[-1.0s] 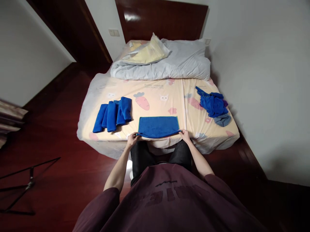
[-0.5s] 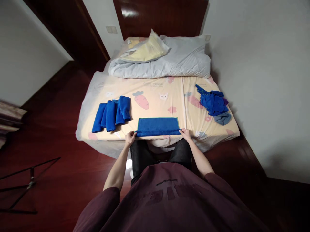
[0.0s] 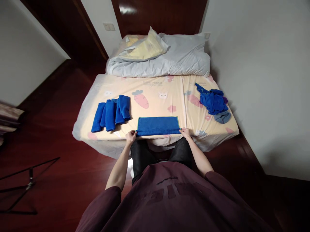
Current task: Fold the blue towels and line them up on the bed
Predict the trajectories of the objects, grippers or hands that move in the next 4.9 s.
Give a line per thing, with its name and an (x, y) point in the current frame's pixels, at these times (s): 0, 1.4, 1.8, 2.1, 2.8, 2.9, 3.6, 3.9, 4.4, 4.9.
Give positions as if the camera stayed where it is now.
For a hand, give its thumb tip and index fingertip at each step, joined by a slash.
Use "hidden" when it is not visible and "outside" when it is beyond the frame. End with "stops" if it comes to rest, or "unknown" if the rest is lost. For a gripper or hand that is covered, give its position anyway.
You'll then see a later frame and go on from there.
left hand: (137, 132)/(136, 132) (139, 135)/(143, 130) (137, 136)/(142, 130) (137, 133)/(140, 130) (137, 132)/(136, 131) (137, 132)/(136, 131) (137, 131)/(136, 131) (137, 131)/(136, 131) (138, 132)/(138, 128) (140, 136)/(144, 128)
right hand: (179, 130)/(180, 130) (178, 133)/(174, 129) (180, 131)/(175, 129) (178, 130)/(176, 128) (178, 129)/(178, 129) (178, 129)/(178, 129) (178, 129)/(178, 129) (178, 129)/(178, 129) (179, 131)/(177, 127) (177, 132)/(174, 127)

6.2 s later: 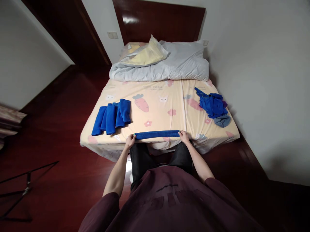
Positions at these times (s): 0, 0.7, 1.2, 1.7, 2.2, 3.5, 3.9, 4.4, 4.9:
blue towel with green trim: (157, 134) (157, 134) (157, 134) (156, 133) (157, 127) (119, 108) (117, 110) (118, 110) (120, 118)
left hand: (136, 135)/(136, 136) (135, 135)/(135, 135) (134, 138)/(133, 139) (138, 132)/(137, 134) (143, 122)/(140, 119) (126, 124)/(123, 120) (124, 123)/(121, 120) (123, 121)/(120, 119) (127, 126)/(123, 119)
right hand: (179, 133)/(178, 134) (179, 133)/(178, 135) (179, 132)/(177, 130) (172, 136)/(170, 134) (152, 128)/(153, 114) (98, 106)/(104, 103) (100, 110)/(105, 104) (101, 108)/(105, 103) (115, 120)/(123, 110)

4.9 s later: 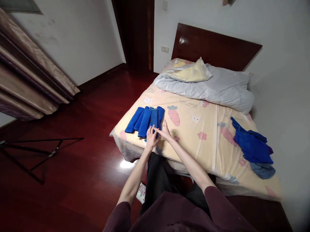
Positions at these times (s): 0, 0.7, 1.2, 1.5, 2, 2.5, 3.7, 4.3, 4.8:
long bright blue towel: (253, 147) (253, 147) (253, 147) (253, 148) (228, 163) (217, 176) (173, 178) (161, 183) (170, 178)
left hand: (159, 136)/(158, 128) (172, 180)/(174, 180) (173, 180)/(173, 181) (174, 179)/(174, 181) (185, 184)/(187, 183) (202, 197)/(204, 196) (137, 167)/(140, 159) (122, 168)/(122, 164) (128, 159)/(123, 152)
right hand: (154, 129)/(162, 120) (228, 170)/(227, 169) unknown

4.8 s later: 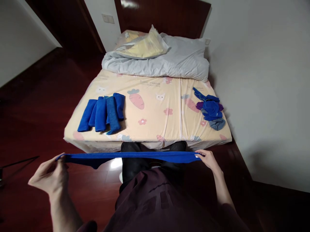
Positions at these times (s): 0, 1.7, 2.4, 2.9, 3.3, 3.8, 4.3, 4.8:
long bright blue towel: (131, 156) (169, 104) (164, 119) (163, 123) stops
left hand: (65, 155)/(59, 152) (114, 84)/(115, 85) (129, 129)/(131, 129) (124, 135)/(129, 134) (150, 122)/(152, 117) (153, 127)/(154, 120) (154, 127)/(155, 120) (138, 124)/(135, 118)
right hand: (196, 154)/(195, 153) (227, 105)/(225, 103) (197, 133)/(195, 132) (200, 136)/(197, 135) (171, 122)/(168, 117) (159, 125)/(157, 121) (192, 125)/(193, 121) (191, 126)/(193, 121)

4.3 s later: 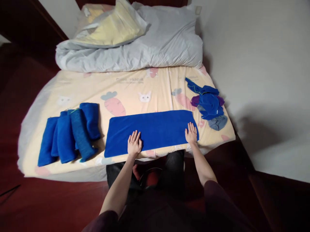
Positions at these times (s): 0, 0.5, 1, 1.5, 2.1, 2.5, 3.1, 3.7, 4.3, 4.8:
left hand: (141, 140)/(141, 131) (120, 139)/(115, 132) (136, 125)/(133, 118) (122, 122)/(117, 117) stops
right hand: (188, 129)/(189, 123) (187, 130)/(188, 123) (187, 130)/(188, 123) (187, 129)/(188, 122) (187, 129)/(188, 123) (169, 122)/(167, 116) (186, 111)/(185, 111) (183, 112)/(186, 107) stops

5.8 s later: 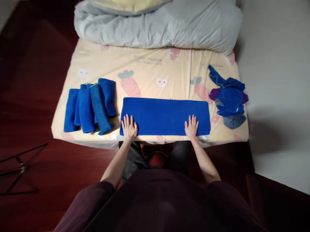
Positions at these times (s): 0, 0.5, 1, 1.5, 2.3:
left hand: (136, 122)/(132, 115) (138, 150)/(138, 143) (149, 135)/(152, 132) (169, 109)/(170, 106) (170, 100)/(171, 99)
right hand: (187, 121)/(191, 115) (172, 144)/(172, 140) (167, 134)/(168, 135) (166, 134)/(166, 134) (168, 134)/(166, 133)

